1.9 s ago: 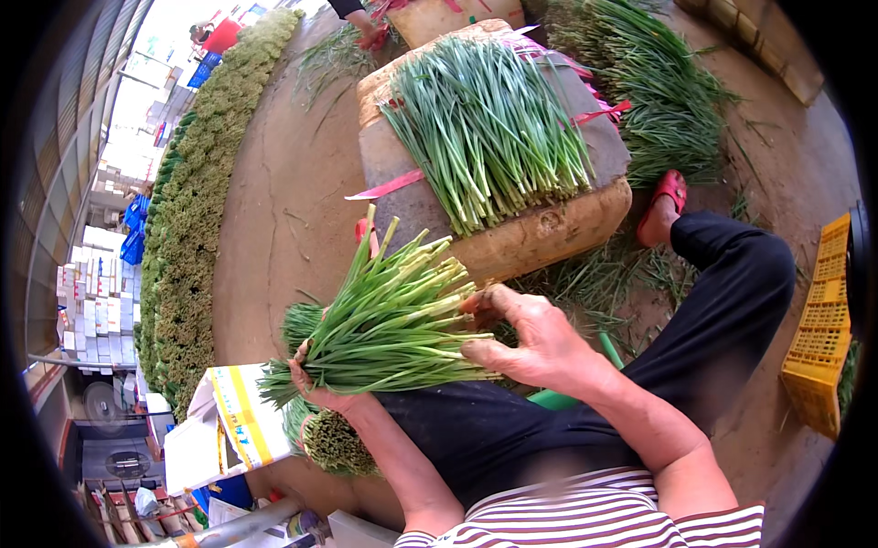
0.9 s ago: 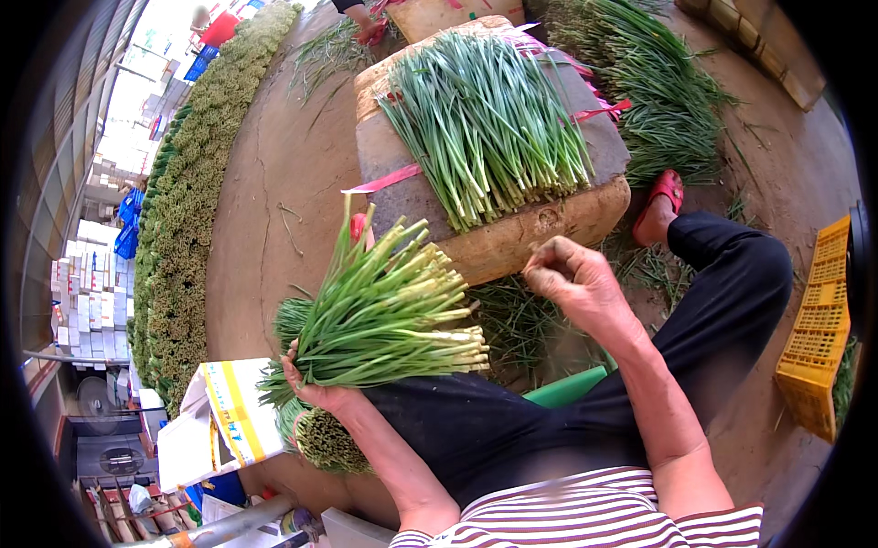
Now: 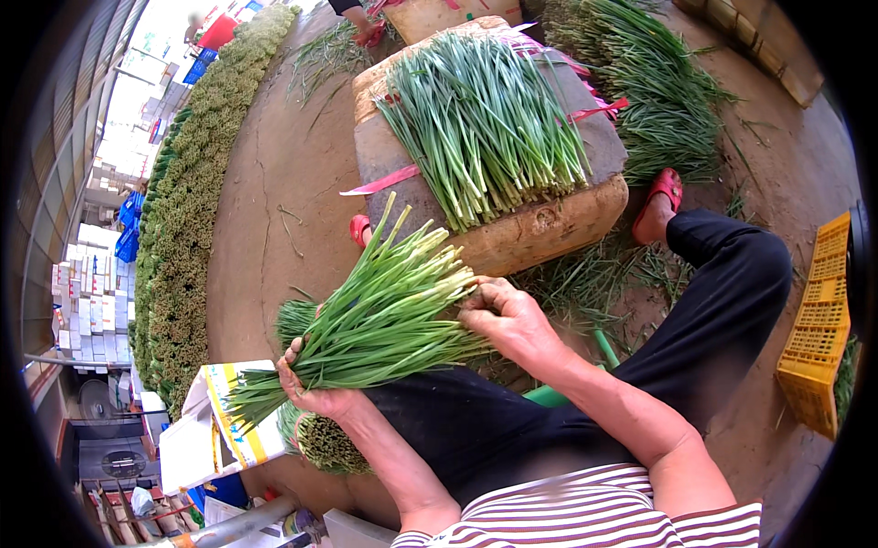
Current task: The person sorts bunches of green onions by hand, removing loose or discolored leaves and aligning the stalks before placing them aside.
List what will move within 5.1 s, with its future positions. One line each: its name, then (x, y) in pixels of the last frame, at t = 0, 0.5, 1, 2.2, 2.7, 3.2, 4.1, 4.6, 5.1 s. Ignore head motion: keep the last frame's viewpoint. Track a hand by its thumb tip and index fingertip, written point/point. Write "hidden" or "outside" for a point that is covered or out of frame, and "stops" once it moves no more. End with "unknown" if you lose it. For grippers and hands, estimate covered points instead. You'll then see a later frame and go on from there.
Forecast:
right hand: (462, 317)/(461, 308) (483, 308)/(477, 292) (510, 305)/(513, 297) (515, 320)/(505, 303) (480, 335)/(483, 318) (501, 309)/(493, 295) (475, 296)/(466, 291) (494, 295)/(486, 291) (494, 293)/(476, 291)

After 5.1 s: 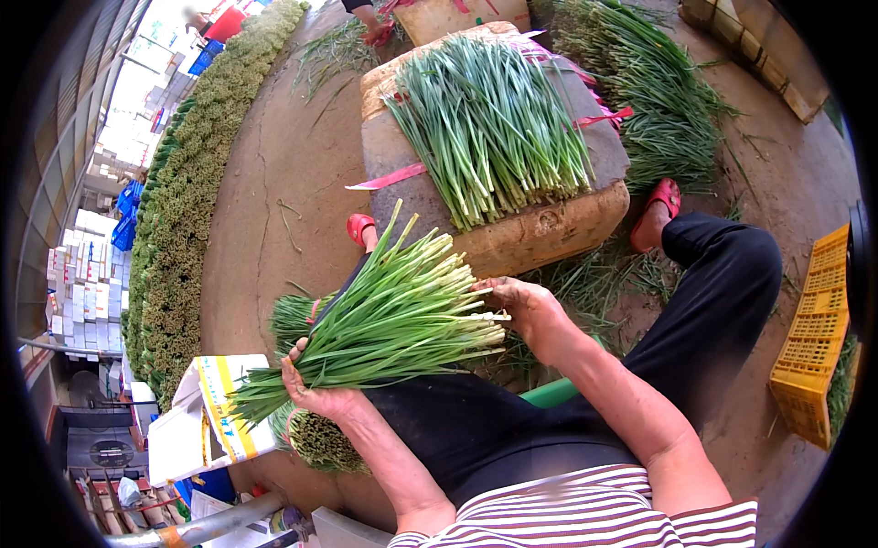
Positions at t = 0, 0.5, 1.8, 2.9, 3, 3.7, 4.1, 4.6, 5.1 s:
right hand: (497, 291)/(479, 289) (489, 298)/(472, 294) (491, 296)/(479, 302) (478, 302)/(485, 296) (482, 297)/(488, 291) (476, 293)/(484, 279) (574, 256)/(572, 245) (468, 296)/(469, 286) (467, 287)/(469, 289)

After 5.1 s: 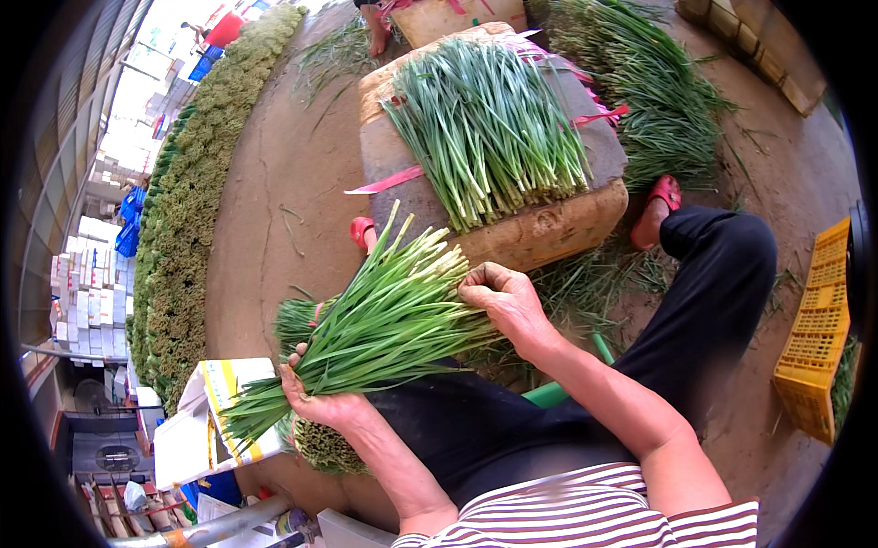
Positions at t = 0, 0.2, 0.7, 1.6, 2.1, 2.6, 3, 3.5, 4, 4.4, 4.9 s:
bunch of green onions: (368, 334) (362, 337) (357, 268) (462, 247) (425, 252) (433, 259) (428, 264) (433, 261) (439, 261) (435, 256) (442, 244)
left hand: (282, 368)/(289, 361) (272, 372)/(280, 364) (342, 220)/(351, 215) (339, 268)/(351, 249) (464, 370)/(474, 333) (458, 354)/(474, 324) (467, 345)/(473, 318) (468, 346)/(476, 321) (477, 351)/(484, 319) (485, 346)/(488, 318) (479, 343)/(498, 318)
right hand: (467, 288)/(469, 290) (495, 265)/(497, 249) (431, 331)/(443, 282) (482, 252)/(438, 268) (456, 246)/(440, 254) (466, 270)/(467, 257) (486, 358)/(509, 299) (517, 332)/(520, 311) (533, 316)/(523, 314) (521, 330)/(532, 324) (520, 317)/(523, 316)

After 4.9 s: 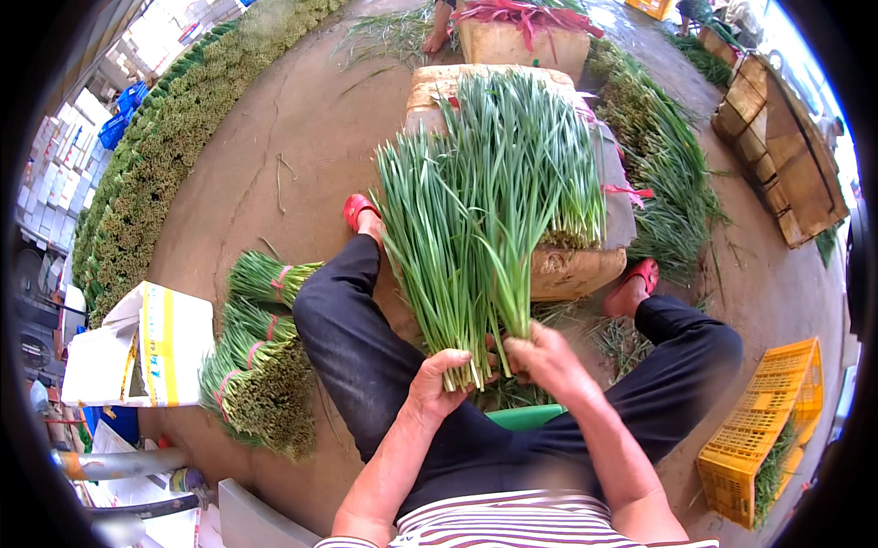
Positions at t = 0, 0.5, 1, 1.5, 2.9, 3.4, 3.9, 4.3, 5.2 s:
bunch of green onions: (456, 249) (454, 259) (456, 262) (432, 269) (434, 275) (429, 284) (418, 300) (427, 312) (380, 331)
left hand: (462, 353)/(482, 335) (462, 365)/(478, 346) (455, 391)/(480, 358) (451, 393)/(460, 357) (412, 425)/(421, 386) (413, 436)/(418, 402) (403, 444)/(408, 409) (410, 447)/(418, 419) (359, 481)/(364, 440)
right hand: (510, 338)/(509, 340) (490, 374)/(485, 372) (460, 401)/(454, 422) (502, 299)/(512, 288) (488, 333)/(501, 332) (429, 359)/(443, 345) (441, 361)/(447, 351) (433, 374)/(435, 374) (577, 344)/(587, 338)

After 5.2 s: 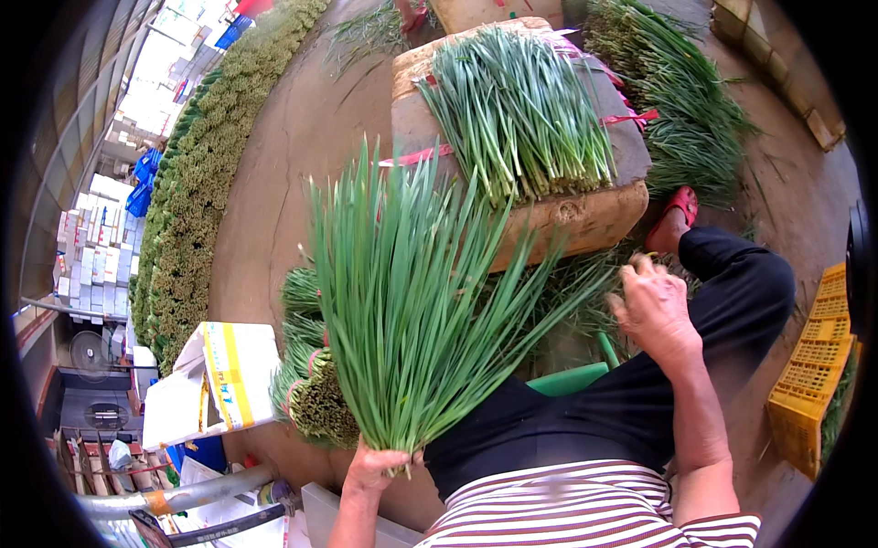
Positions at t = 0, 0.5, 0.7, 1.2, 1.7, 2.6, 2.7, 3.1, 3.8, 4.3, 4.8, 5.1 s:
bunch of green onions: (409, 318) (404, 341) (403, 343) (404, 339) (406, 335) (407, 349) (402, 350) (401, 348) (419, 345) (426, 341) stops
left hand: (405, 463)/(410, 424) (404, 478)/(407, 446) (407, 479)/(409, 449) (407, 477)/(410, 448) (412, 483)/(415, 448) (413, 476)/(416, 443) (408, 476)/(407, 441) (397, 471)/(395, 458) stops
right hand: (605, 297)/(616, 289) (453, 338)/(468, 319) (522, 283)/(521, 283) (456, 327)/(451, 316) (444, 289)/(451, 274) (455, 315)/(453, 304) (472, 303)/(471, 292) (588, 241)/(593, 233) (461, 324)/(462, 316) (471, 254)/(466, 249) (465, 208)/(464, 215) (462, 219)/(453, 202)

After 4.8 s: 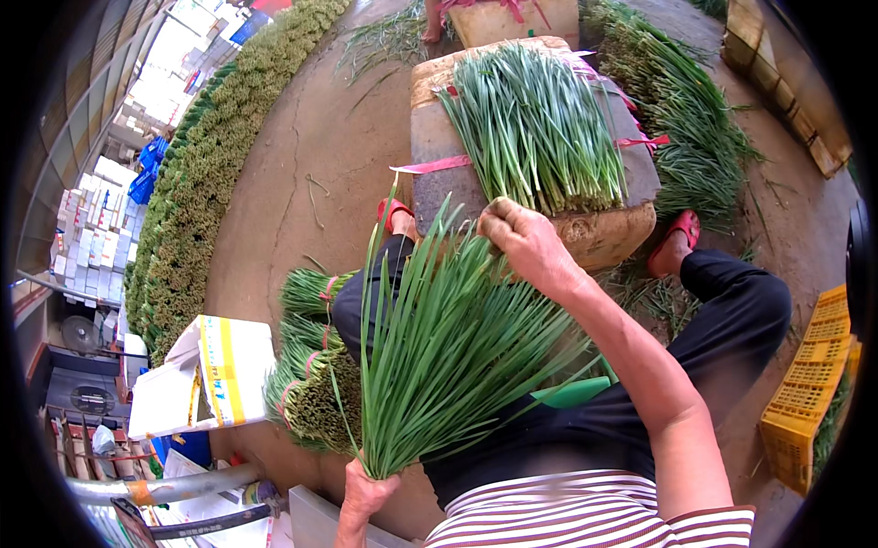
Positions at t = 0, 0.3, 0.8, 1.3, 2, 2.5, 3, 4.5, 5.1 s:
right hand: (487, 216)/(483, 223) (481, 227)/(474, 210) (482, 218)/(475, 224) (413, 245)/(402, 235) (440, 271)/(429, 263) (441, 265)/(437, 256) (455, 238)/(454, 231) (510, 287)/(505, 278) (590, 289)/(585, 281)

